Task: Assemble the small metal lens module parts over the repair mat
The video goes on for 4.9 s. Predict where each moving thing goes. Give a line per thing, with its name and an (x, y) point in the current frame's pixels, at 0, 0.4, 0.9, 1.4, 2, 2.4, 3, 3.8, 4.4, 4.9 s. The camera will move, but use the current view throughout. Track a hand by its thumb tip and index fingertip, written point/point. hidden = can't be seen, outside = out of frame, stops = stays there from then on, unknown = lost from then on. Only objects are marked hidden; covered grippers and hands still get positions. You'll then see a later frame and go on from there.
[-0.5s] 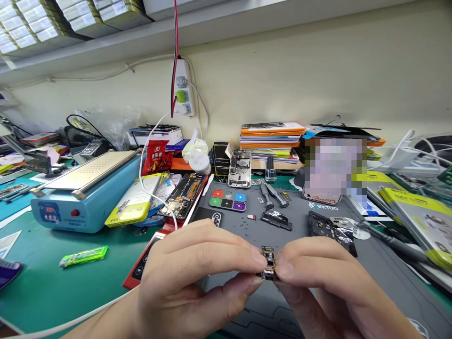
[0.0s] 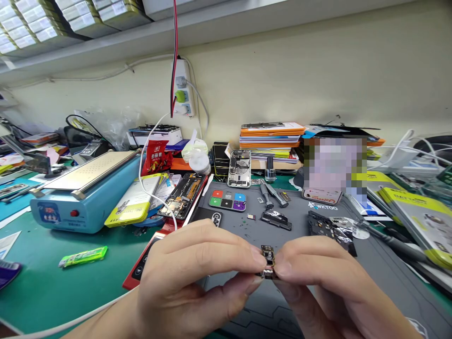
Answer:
small circuit board module: (268, 262) (267, 262) (266, 263) (267, 263) (261, 259) (254, 246) (262, 249) (262, 245) (262, 252) (266, 248)
left hand: (255, 272)/(265, 262) (255, 273)/(264, 262) (259, 275)/(263, 265) (259, 273)/(274, 267) (254, 259)/(258, 256) (240, 242)/(245, 233) (259, 257)/(267, 233) (258, 238)/(259, 250) (257, 240)/(253, 254) (260, 246)/(259, 254)

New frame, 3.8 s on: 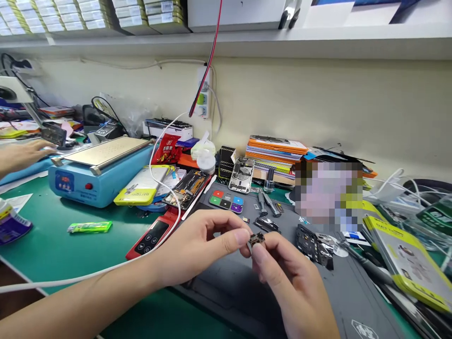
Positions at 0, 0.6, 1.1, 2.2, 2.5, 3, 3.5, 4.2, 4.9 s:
small circuit board module: (256, 241) (255, 247) (259, 244) (249, 248) (250, 245) (250, 246) (251, 243) (251, 241) (251, 237)
left hand: (254, 234)/(253, 244) (253, 236)/(247, 248) (254, 241)/(252, 249) (246, 245)/(240, 254) (250, 240)/(242, 251) (251, 240)/(245, 254) (251, 238)/(244, 253) (249, 237)/(251, 256) (247, 231)/(247, 246)
right hand: (255, 243)/(251, 266) (264, 243)/(260, 274) (269, 243)/(262, 273) (256, 245)/(252, 240) (253, 246)/(250, 238) (252, 248)/(251, 240) (255, 243)/(252, 230) (257, 238)/(257, 238) (256, 235)/(258, 242)

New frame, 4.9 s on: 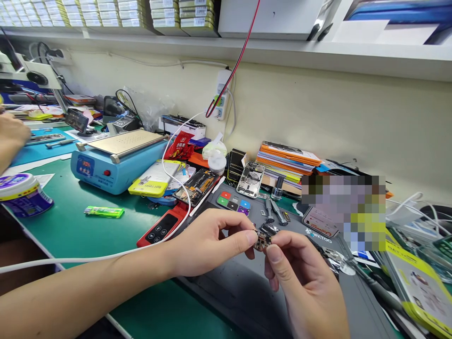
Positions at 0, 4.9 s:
left hand: (260, 235)/(257, 249) (250, 246)/(269, 249)
right hand: (268, 240)/(269, 247) (333, 214)/(339, 213)

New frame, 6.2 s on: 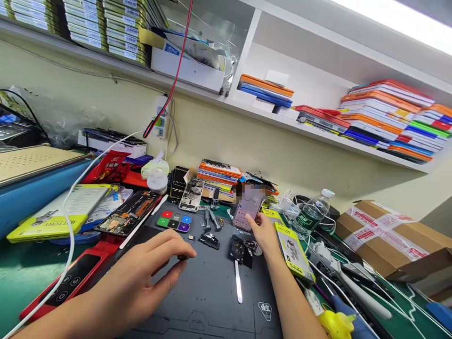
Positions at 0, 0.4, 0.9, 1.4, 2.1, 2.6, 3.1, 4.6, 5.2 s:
small circuit board module: (184, 257) (183, 258) (185, 257) (183, 259) (187, 253) (187, 251) (189, 250) (189, 239) (188, 241)
left hand: (178, 260)/(195, 259) (179, 259)/(195, 259) (177, 260)/(201, 250) (180, 261)/(189, 260) (181, 253)/(188, 249) (178, 248)/(186, 251) (179, 248)/(188, 251) (179, 242)/(184, 240) (181, 241)/(186, 241)
right hand: (245, 213)/(246, 213) (242, 221)/(245, 215) (244, 218)/(246, 215) (249, 211)/(249, 215) (195, 245)/(200, 266) (189, 244)/(191, 261) (191, 245)/(194, 257) (190, 243)/(191, 246) (192, 244)/(191, 247)

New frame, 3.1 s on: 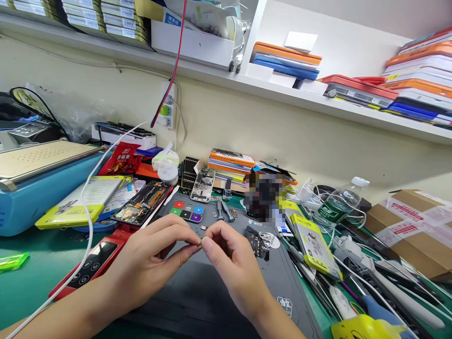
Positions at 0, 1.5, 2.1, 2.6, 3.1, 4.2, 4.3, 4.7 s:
small circuit board module: (201, 243) (201, 232) (200, 234) (199, 235) (200, 238) (201, 235) stops
left hand: (191, 240)/(200, 244) (191, 234)/(196, 232) (192, 233)/(198, 233) (193, 235)/(198, 236) (191, 235)/(198, 237) (192, 235)/(197, 235) (193, 235)/(197, 234) (195, 240)/(200, 227)
right hand: (203, 238)/(207, 251) (202, 236)/(203, 238) (204, 237)/(203, 240) (204, 235)/(200, 240) (205, 239)/(200, 243) (207, 237)/(202, 239) (208, 237)/(203, 239) (207, 236)/(203, 234)

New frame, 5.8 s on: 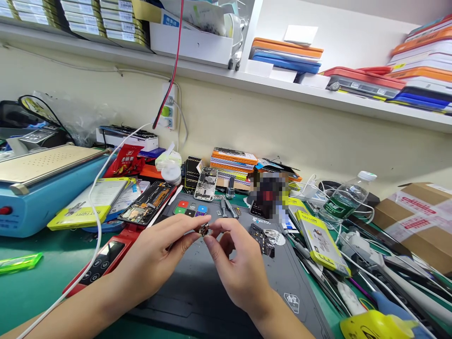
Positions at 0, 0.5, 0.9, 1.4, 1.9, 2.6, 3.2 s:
left hand: (194, 233)/(211, 219) (198, 237)/(214, 223) (198, 235)/(212, 220) (197, 236)/(212, 220) (195, 236)/(214, 221) (197, 235)/(212, 226) (196, 231)/(209, 229)
right hand: (208, 236)/(208, 229) (203, 240)/(201, 234) (207, 241)/(202, 233) (211, 238)/(203, 235) (206, 238)/(202, 235) (212, 235)/(200, 229) (211, 235)/(200, 235)

